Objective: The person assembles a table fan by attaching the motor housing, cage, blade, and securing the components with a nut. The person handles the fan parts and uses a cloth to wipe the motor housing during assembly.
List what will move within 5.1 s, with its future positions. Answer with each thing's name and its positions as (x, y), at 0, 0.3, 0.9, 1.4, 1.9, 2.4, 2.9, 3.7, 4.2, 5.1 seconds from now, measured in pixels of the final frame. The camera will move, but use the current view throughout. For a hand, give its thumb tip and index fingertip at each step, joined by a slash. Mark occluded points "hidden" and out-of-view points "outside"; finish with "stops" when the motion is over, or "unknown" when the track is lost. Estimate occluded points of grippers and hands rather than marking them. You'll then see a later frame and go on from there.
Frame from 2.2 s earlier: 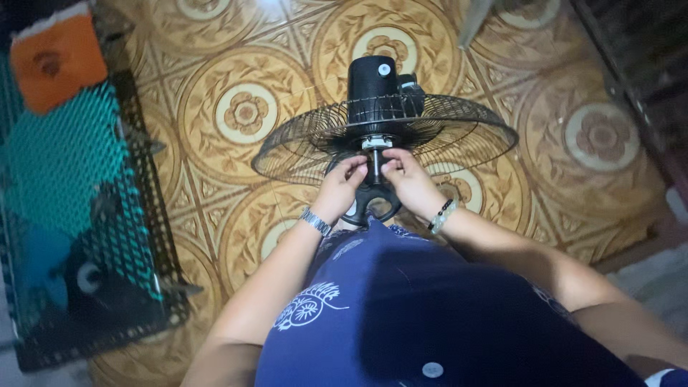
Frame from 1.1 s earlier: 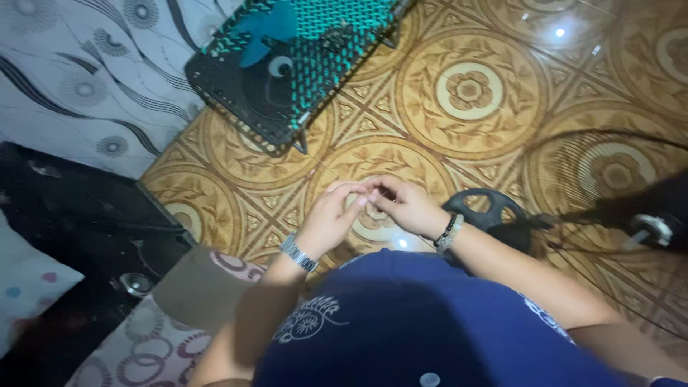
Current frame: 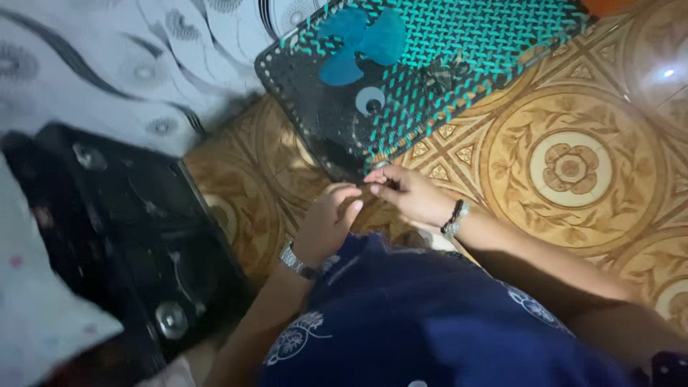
blue three-blade fan propeller: (357, 45) (357, 45) (357, 45) (359, 60) (334, 35) (366, 64) (490, 155) outside outside outside
left hand: (359, 206)/(357, 192) (346, 167)/(344, 157) (329, 164)/(324, 145) (314, 165)/(311, 156) (313, 146)/(314, 145) (373, 93)/(348, 70) (490, 185)/(483, 122) outside outside outside
right hand: (381, 194)/(377, 188) (364, 147)/(358, 135) (357, 133)/(354, 132) (368, 105)/(380, 110) (363, 98)/(360, 93) (420, 160)/(412, 149) (410, 260)/(437, 240) outside outside outside

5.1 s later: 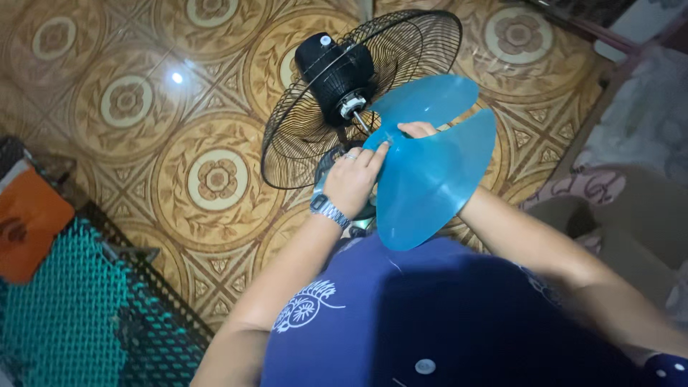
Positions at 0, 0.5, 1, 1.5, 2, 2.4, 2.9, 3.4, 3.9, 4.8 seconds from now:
blue three-blade fan propeller: (389, 144) (389, 149) (393, 151) (404, 155) (400, 157) (394, 159) (388, 152) (386, 146) (388, 141) (399, 121)
black fan with motor housing and rear cage: (339, 81) (339, 81) (339, 81) (339, 81) (339, 81) (339, 81) (364, 87) (365, 85) (368, 82) (357, 74)
left hand: (372, 175)/(384, 143) (371, 171)/(369, 160) (375, 172)/(374, 158) (386, 179)/(383, 161) (382, 174)/(378, 150) (355, 102)/(325, 46) (348, 104)/(350, 71) (349, 104)/(350, 73) (360, 89)/(356, 56) (359, 72)/(370, 76)
right hand: (402, 160)/(402, 131) (401, 153)/(398, 131) (400, 160)/(399, 135) (415, 161)/(412, 137) (412, 154)/(410, 136) (407, 160)/(406, 138) (404, 163)/(406, 133) (396, 156)/(403, 135) (382, 165)/(402, 127) (387, 142)/(402, 119)

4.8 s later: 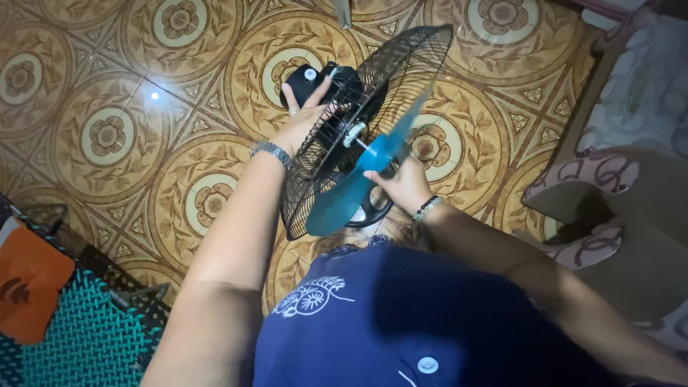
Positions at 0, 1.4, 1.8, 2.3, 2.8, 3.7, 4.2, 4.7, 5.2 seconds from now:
blue three-blade fan propeller: (377, 153) (393, 143) (412, 149) (399, 161) (384, 191) (327, 248) (315, 221) (314, 218) (294, 214)
black fan with motor housing and rear cage: (329, 108) (356, 110) (372, 117) (369, 136) (351, 158) (301, 203) (294, 187) (293, 196) (277, 182)
left hand: (329, 108)/(342, 107) (361, 176)/(329, 125) (368, 161)/(346, 124) (375, 172)/(345, 135) (369, 191)/(386, 153) (340, 213)/(328, 210) (321, 194)/(331, 197) (323, 197)/(328, 201) (298, 204)/(296, 204)
right hand: (368, 176)/(380, 150) (376, 167)/(393, 132) (375, 160)/(399, 134) (384, 153)/(395, 137) (393, 174)/(402, 126) (385, 190)/(332, 130) (370, 164)/(310, 156) (371, 168)/(303, 160) (325, 177)/(272, 158)

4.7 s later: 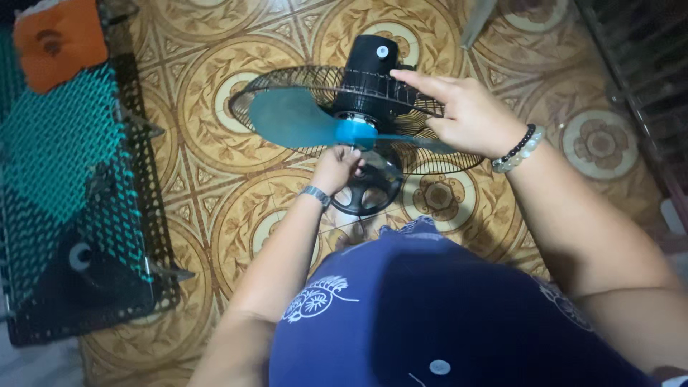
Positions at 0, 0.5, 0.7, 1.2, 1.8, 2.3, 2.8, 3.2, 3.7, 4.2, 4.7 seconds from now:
blue three-blade fan propeller: (356, 132) (336, 122) (335, 118) (336, 115) (490, 128) stops
black fan with motor housing and rear cage: (368, 86) (358, 76) (359, 74) (349, 68) (468, 71) stops
left hand: (355, 151)/(355, 158) (332, 141)/(329, 142) (337, 138)/(328, 142) (336, 134)/(330, 137) (340, 161)/(330, 152) (333, 253)/(328, 243) outside/(289, 380) outside outside outside outside
right hand: (432, 121)/(394, 69) (390, 106)/(367, 59) (376, 112)/(372, 60) (379, 101)/(363, 50) (377, 129)/(371, 91) (342, 258)/(329, 247) (300, 384)/(291, 380) outside outside outside (203, 381)/(198, 376)

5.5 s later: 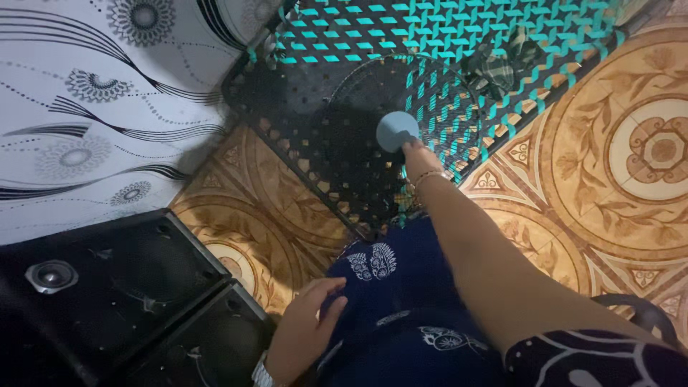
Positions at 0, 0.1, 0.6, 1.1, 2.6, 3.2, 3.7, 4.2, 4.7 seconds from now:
black blade nut: (405, 140) (400, 148) (511, 364) hidden hidden outside outside outside outside
left hand: (343, 301)/(340, 281) (349, 299)/(346, 279) (460, 296)/(453, 262) outside unknown
right hand: (406, 153)/(403, 145) (403, 156)/(404, 139) (473, 273)/(472, 244) outside outside outside outside outside outside

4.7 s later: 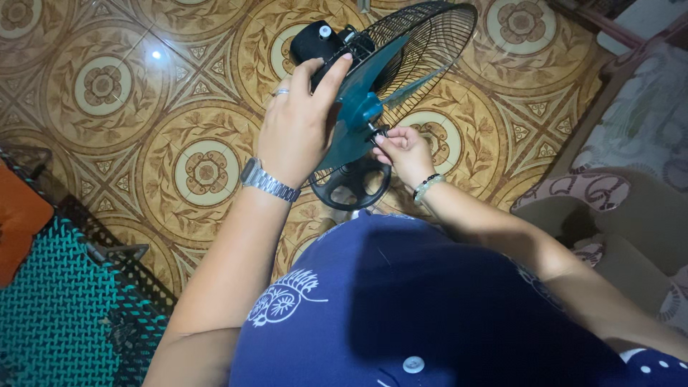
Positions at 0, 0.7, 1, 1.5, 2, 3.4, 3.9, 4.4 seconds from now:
black blade nut: (378, 134) (379, 136) (380, 137) (377, 141) (382, 144) hidden (352, 148) (365, 159)
black fan with motor housing and rear cage: (333, 65) (333, 68) (333, 69) (330, 71) (334, 76) (323, 77) stops
left hand: (333, 110)/(346, 56) (332, 112)/(345, 60) (333, 113)/(345, 61) (334, 115)/(345, 63) (329, 116)/(341, 65) (400, 139)/(392, 141) (362, 153)/(358, 149) (315, 127)/(289, 94)
right hand: (381, 139)/(387, 134) (376, 147)/(385, 131) (382, 143)/(384, 141) (372, 154)/(385, 136) (392, 141)/(385, 144) (335, 206)/(335, 193) (339, 245)/(291, 233) (363, 160)/(367, 141)

